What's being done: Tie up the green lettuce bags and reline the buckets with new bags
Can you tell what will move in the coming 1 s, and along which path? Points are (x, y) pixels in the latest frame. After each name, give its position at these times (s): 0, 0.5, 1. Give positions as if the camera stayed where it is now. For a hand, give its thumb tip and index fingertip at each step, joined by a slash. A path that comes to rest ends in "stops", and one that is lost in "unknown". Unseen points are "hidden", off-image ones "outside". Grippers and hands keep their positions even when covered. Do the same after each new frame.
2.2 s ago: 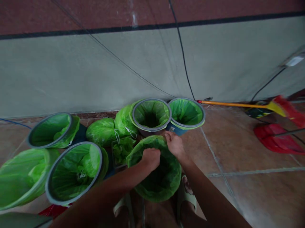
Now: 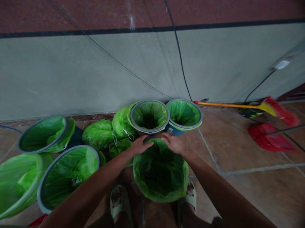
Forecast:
left hand: (152, 144)/(149, 137) (150, 149)/(148, 138) (129, 136)/(130, 137)
right hand: (162, 140)/(160, 136) (164, 129)/(164, 132) (169, 121)/(170, 127)

